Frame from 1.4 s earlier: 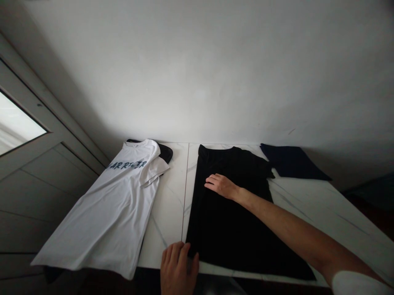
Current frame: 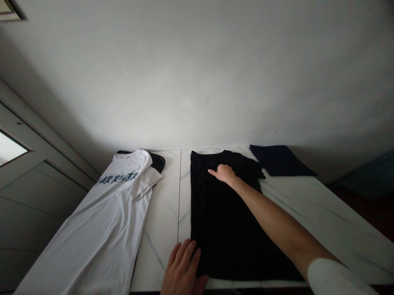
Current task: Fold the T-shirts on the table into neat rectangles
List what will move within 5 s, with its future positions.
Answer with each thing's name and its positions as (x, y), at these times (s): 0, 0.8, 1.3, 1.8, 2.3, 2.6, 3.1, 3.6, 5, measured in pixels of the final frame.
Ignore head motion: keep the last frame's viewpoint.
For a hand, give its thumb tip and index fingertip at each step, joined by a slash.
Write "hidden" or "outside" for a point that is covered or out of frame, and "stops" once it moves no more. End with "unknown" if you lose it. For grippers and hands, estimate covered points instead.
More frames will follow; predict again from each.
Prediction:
black T-shirt: (229, 213) (229, 212) (228, 211) (222, 196) (221, 191) (222, 190) (221, 192) (222, 192) (226, 200)
left hand: (204, 273)/(201, 251) (194, 269)/(197, 261) (209, 279)/(203, 256) (204, 189)/(202, 177) (205, 192)/(201, 179) (204, 191)/(201, 178) (198, 157)/(199, 151) (200, 160)/(200, 153) (199, 177)/(202, 167)
right hand: (209, 171)/(217, 175) (211, 171)/(213, 167) (212, 167)/(218, 160) (190, 155)/(194, 155) (194, 153)/(193, 151) (194, 151)/(194, 151) (210, 164)/(211, 163) (217, 164)/(219, 165) (223, 168)/(221, 170)

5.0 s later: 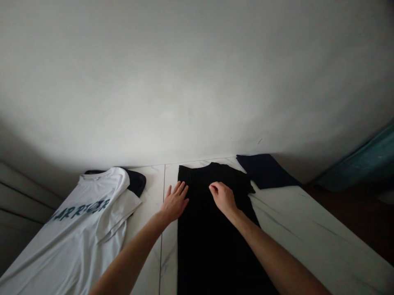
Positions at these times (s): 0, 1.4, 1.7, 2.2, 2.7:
black T-shirt: (217, 225) (223, 243) stops
left hand: (186, 198)/(188, 186) outside outside outside outside
right hand: (211, 187)/(209, 188) outside outside outside outside

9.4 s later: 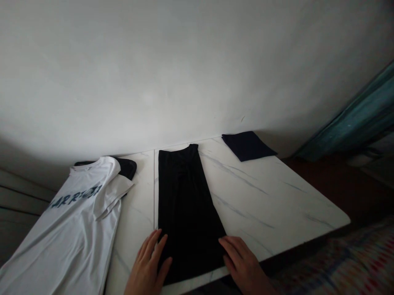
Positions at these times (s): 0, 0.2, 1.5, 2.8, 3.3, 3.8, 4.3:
black T-shirt: (184, 206) (185, 207) (186, 208) hidden (184, 189) (184, 185) (184, 184)
left hand: (166, 255)/(167, 235) (172, 276)/(170, 249) (209, 253)/(215, 244) unknown
right hand: (230, 249)/(218, 240) (238, 254)/(226, 245) (232, 258)/(225, 252) (235, 230)/(228, 224) (198, 145)/(195, 144) (193, 149)/(192, 148) (190, 147)/(192, 147)

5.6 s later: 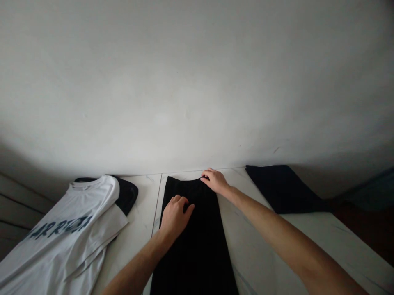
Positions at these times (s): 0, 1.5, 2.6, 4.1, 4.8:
black T-shirt: (193, 238) (191, 240) (192, 289) (192, 292) (190, 285)
left hand: (191, 204)/(188, 204) (177, 192)/(174, 181) outside/(167, 289) unknown
right hand: (201, 180)/(201, 179) (194, 225)/(191, 205) outside outside outside

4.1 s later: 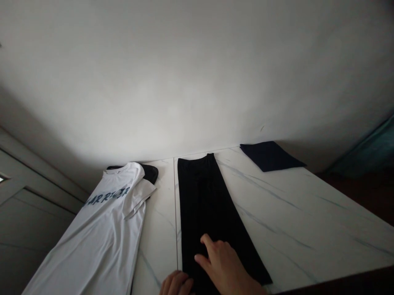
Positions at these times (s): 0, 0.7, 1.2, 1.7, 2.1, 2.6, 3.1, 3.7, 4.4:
black T-shirt: (207, 216) (206, 215) (208, 214) (206, 208) (204, 197) stops
right hand: (201, 255)/(202, 241) (204, 276)/(196, 251) unknown

